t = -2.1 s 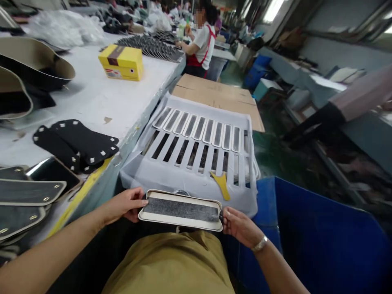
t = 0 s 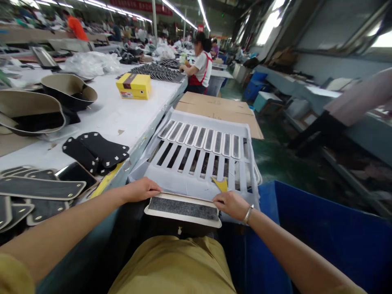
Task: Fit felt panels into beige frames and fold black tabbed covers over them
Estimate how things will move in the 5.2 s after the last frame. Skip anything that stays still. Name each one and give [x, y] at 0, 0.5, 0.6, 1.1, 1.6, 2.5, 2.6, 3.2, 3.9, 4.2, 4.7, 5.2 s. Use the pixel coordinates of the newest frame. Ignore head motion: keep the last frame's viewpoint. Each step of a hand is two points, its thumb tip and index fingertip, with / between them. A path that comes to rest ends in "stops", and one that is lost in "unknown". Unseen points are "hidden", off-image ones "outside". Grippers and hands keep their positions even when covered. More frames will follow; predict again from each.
left hand: [161, 193]/[165, 194] [159, 196]/[164, 197] [159, 198]/[164, 198] [165, 201]/[165, 197] [193, 200]/[201, 197] [178, 199]/[187, 199] [175, 198]/[183, 198] [160, 192]/[166, 190] [167, 194]/[166, 192] [168, 194]/[167, 191] [160, 192]/[164, 189] [201, 224]/[204, 222]
right hand: [218, 202]/[216, 208] [217, 205]/[215, 210] [217, 208]/[214, 210] [219, 209]/[211, 207] [210, 199]/[206, 200] [196, 197]/[189, 197] [192, 196]/[185, 196] [166, 193]/[161, 195] [205, 199]/[198, 199] [182, 194]/[178, 194] [188, 195]/[185, 194] [222, 228]/[217, 224]

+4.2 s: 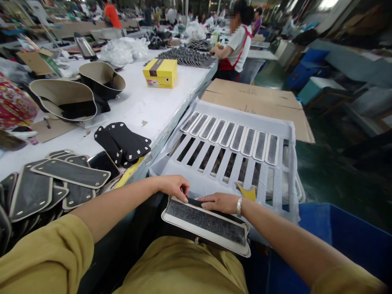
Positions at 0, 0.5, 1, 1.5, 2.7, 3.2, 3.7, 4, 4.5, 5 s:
left hand: [186, 203]/[185, 198] [178, 199]/[182, 195] [224, 253]/[227, 250] [230, 257]/[229, 255] [236, 248]/[235, 251] [232, 249]/[234, 243] [164, 225]/[169, 221] [165, 222]/[169, 222] [165, 217]/[170, 219] [164, 218]/[167, 218]
right hand: [202, 207]/[196, 202] [209, 209]/[205, 204] [252, 264]/[244, 256] [251, 263]/[244, 255] [247, 256]/[248, 266] [250, 253]/[245, 253] [198, 244]/[193, 237] [181, 226]/[180, 232] [180, 223]/[181, 232] [178, 220]/[178, 223]

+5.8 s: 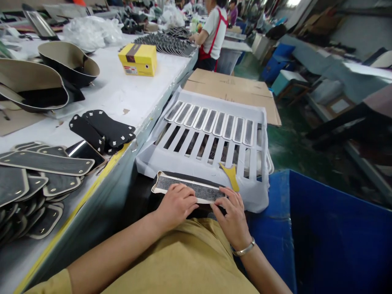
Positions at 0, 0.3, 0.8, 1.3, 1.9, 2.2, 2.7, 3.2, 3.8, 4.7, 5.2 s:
left hand: [196, 204]/[194, 204] [198, 199]/[196, 202] [197, 200]/[194, 204] [195, 199]/[193, 202] [184, 196]/[182, 199] [174, 194]/[171, 195] [168, 190]/[165, 193] [156, 188]/[157, 185] [152, 184]/[154, 184] [159, 185]/[157, 170] [163, 189]/[158, 172]
right hand: [214, 204]/[215, 206] [221, 218]/[216, 209] [217, 220]/[213, 208] [206, 216]/[203, 203] [195, 214]/[192, 200] [191, 213]/[188, 199] [183, 209]/[180, 194] [172, 202]/[168, 186] [159, 192]/[156, 177] [187, 211]/[191, 189] [233, 202]/[231, 194]

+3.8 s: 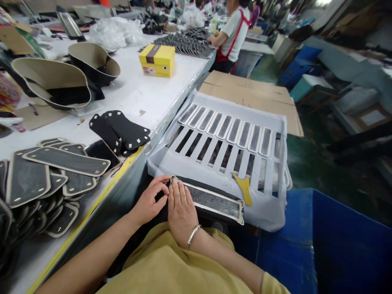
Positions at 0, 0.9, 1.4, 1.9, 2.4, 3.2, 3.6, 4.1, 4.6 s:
black bag with beige-edged felt panel: [206, 200] [207, 205] [209, 205] [210, 206] [209, 206] [210, 205] [211, 207] [212, 207] [208, 206]
left hand: [166, 196]/[168, 196] [174, 197]/[172, 179] [178, 202]/[172, 181] [172, 203]/[172, 180] [176, 190]/[180, 178] [209, 223]/[213, 192] [211, 218]/[215, 196] [227, 231]/[216, 200] [237, 235]/[234, 199]
right hand: [172, 203]/[170, 187] [201, 229]/[209, 207] [252, 224]/[249, 213] [257, 218]/[244, 214] [256, 209]/[246, 206] [251, 200]/[252, 196] [247, 194]/[252, 192] [245, 195]/[250, 190] unknown

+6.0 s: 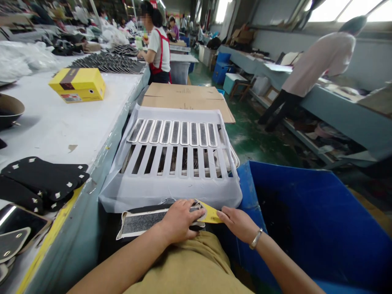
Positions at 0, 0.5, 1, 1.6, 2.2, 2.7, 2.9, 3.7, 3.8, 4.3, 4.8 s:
black bag with beige-edged felt panel: [158, 221] [168, 219] [160, 212] [159, 217] [161, 217] [160, 220] [161, 218] [163, 215] [163, 215] [164, 214] [162, 217]
yellow Y-shaped tool: [210, 214] [207, 209] [204, 208] [203, 208] [205, 205] [203, 205] [204, 208] [205, 206] [205, 206] [205, 206] [215, 193]
left hand: [197, 234]/[205, 211] [191, 233]/[199, 200] [195, 187]/[204, 204] [192, 186]/[202, 212] [194, 189]/[202, 210] [193, 193]/[192, 208] [195, 193]/[193, 207] [194, 194]/[189, 208] [194, 195]/[189, 208] [193, 196]/[193, 209] [191, 207]/[196, 200]
right hand: [218, 211]/[224, 221] [206, 198]/[209, 205] [206, 195]/[209, 205] [203, 195]/[207, 205] [199, 191]/[204, 199] [199, 192]/[203, 199] [200, 194]/[204, 202] [197, 194]/[202, 201] [197, 194]/[202, 201] [194, 195]/[200, 201] [216, 188]/[209, 201]

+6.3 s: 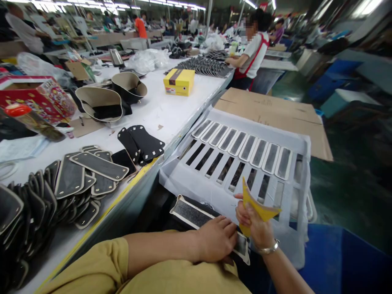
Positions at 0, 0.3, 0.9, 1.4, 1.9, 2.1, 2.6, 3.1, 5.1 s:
yellow Y-shaped tool: [255, 210] [231, 207] [195, 202] [191, 201] [189, 197] [188, 197] [189, 195] [191, 195] [236, 226]

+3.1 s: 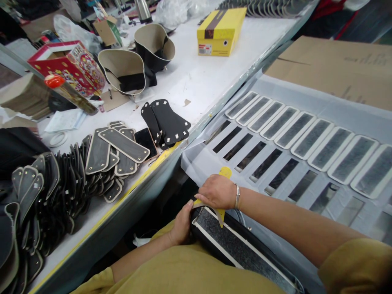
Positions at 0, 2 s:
black bag with beige-edged felt panel: [241, 252] [233, 250]
yellow Y-shaped tool: [217, 200] [279, 259]
left hand: [190, 204]/[198, 204] [235, 276]/[262, 247]
right hand: [195, 197]/[205, 196] [272, 247]/[272, 244]

